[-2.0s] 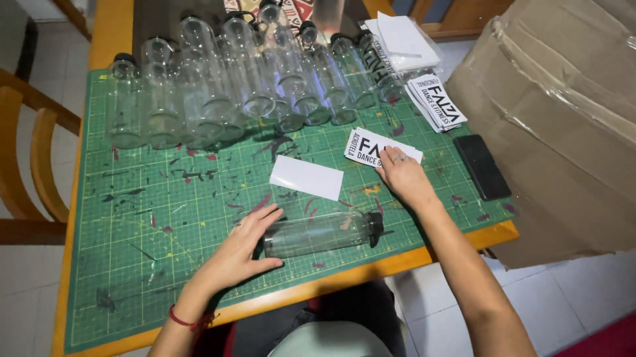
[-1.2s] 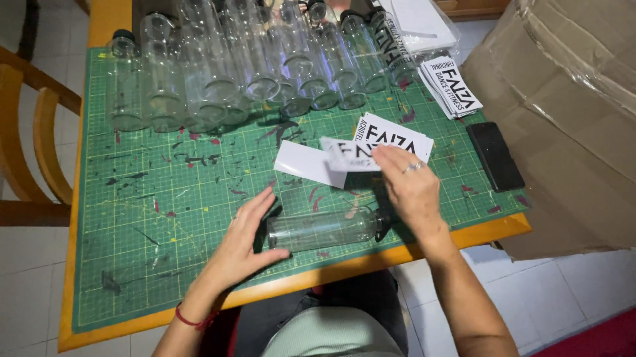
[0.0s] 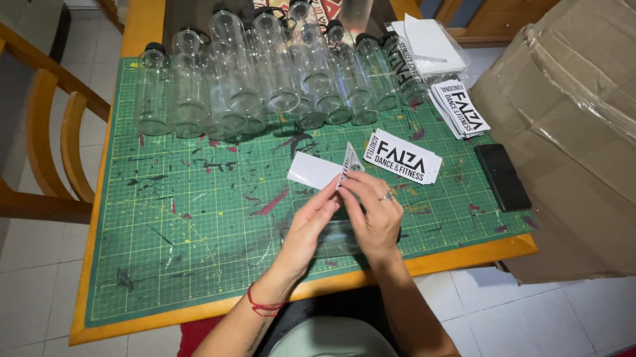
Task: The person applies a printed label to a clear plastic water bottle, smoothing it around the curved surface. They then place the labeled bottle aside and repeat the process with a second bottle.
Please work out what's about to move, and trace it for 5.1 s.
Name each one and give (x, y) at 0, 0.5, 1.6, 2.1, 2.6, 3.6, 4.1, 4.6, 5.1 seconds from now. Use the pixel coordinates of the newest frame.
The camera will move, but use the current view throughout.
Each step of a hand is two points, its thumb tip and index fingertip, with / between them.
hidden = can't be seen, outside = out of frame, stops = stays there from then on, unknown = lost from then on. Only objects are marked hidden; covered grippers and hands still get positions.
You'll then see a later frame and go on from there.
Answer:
right hand: (340, 189)/(341, 181) (338, 182)/(339, 175) (348, 181)/(345, 177) (350, 179)/(347, 176) (348, 180)/(347, 176) (349, 178)/(346, 179) (349, 177)/(349, 177) (350, 178)/(349, 177) (344, 177)/(348, 179)

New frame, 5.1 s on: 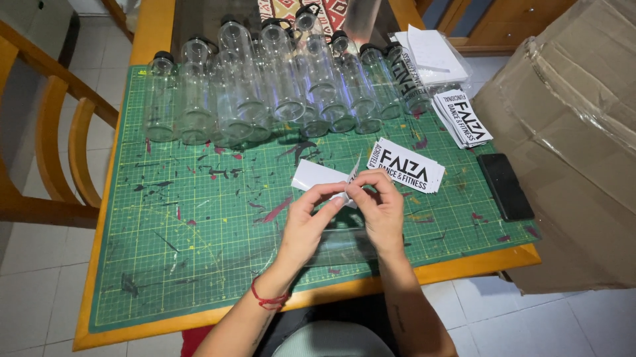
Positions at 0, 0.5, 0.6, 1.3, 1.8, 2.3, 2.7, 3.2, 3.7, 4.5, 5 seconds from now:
FAIZA printed label: (352, 180) (353, 180) (354, 179) (347, 186) (345, 185) (344, 185) (344, 186) (343, 190) (345, 189) (348, 188) (342, 199)

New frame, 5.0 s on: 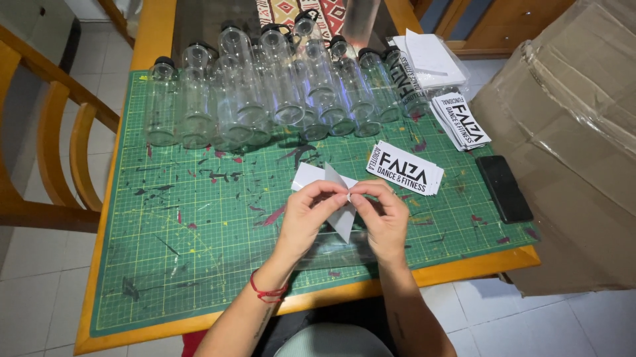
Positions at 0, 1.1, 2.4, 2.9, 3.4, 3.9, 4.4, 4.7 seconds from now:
FAIZA printed label: (342, 201) (330, 191) (447, 173) (366, 187) (337, 222) (340, 250) (340, 277) (338, 261)
white label backing paper: (338, 199) (320, 182) (307, 175) stops
left hand: (346, 195)/(347, 189) (342, 198)/(340, 198) (262, 192)/(264, 186) (348, 216)/(351, 182) (302, 219)/(303, 207) (294, 251)/(296, 244) (301, 282)/(295, 281) (301, 266)/(292, 271)
right hand: (352, 193)/(351, 190) (348, 193)/(345, 191) (476, 182)/(468, 180) (360, 225)/(347, 210) (377, 219)/(396, 200) (385, 244)/(387, 244) (383, 265)/(387, 269) (379, 253)/(384, 256)

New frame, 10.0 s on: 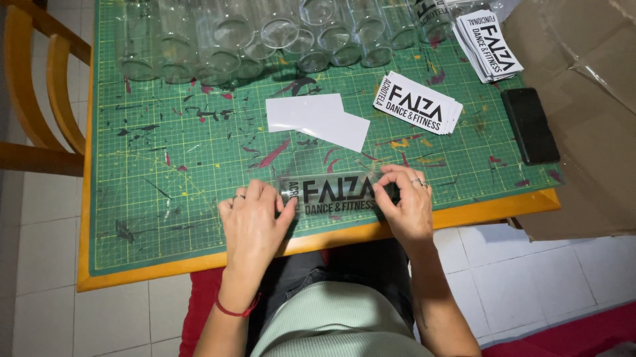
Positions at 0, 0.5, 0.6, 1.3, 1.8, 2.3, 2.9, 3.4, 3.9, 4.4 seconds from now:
left hand: (293, 203)/(275, 215) (274, 211)/(268, 182) (277, 219)/(278, 173) (294, 223)/(288, 177) (294, 223)/(289, 178) (291, 223)/(288, 178) (291, 223)/(289, 177) (290, 223)/(288, 177) (290, 224)/(278, 167) (291, 222)/(279, 166)
right hand: (375, 187)/(381, 188) (375, 187)/(384, 185) (375, 187)/(385, 183) (287, 241)/(298, 198) (347, 225)/(382, 186) (278, 246)/(291, 200) (343, 218)/(362, 182) (303, 234)/(327, 186) (273, 232)/(295, 181) (366, 208)/(390, 171)

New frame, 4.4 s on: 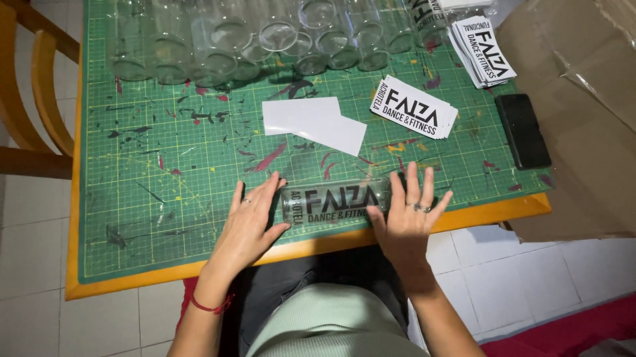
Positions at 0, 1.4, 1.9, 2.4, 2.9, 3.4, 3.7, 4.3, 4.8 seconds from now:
clear plastic bottle with black cap: (342, 201) (342, 194) (342, 195) (343, 193) (341, 194) (341, 194) (341, 188) (343, 191) (344, 194)
FAIZA printed label: (335, 202) (334, 194) (334, 195) (334, 194) (332, 193) (331, 196) (336, 189) stops
left hand: (288, 228)/(277, 172) (287, 223)/(283, 171) (285, 222)/(286, 174) (285, 221)/(285, 172) (285, 222)/(285, 172) (316, 200)/(310, 156) (336, 207)/(333, 170) (333, 218)/(332, 173) (315, 224)/(316, 174)
right hand: (365, 215)/(388, 177) (354, 191)/(354, 167) (318, 204)/(324, 171) (304, 202)/(316, 169) (287, 215)/(297, 165) (325, 194)/(333, 164) (335, 204)/(345, 166) (353, 198)/(351, 167) (376, 217)/(378, 167)

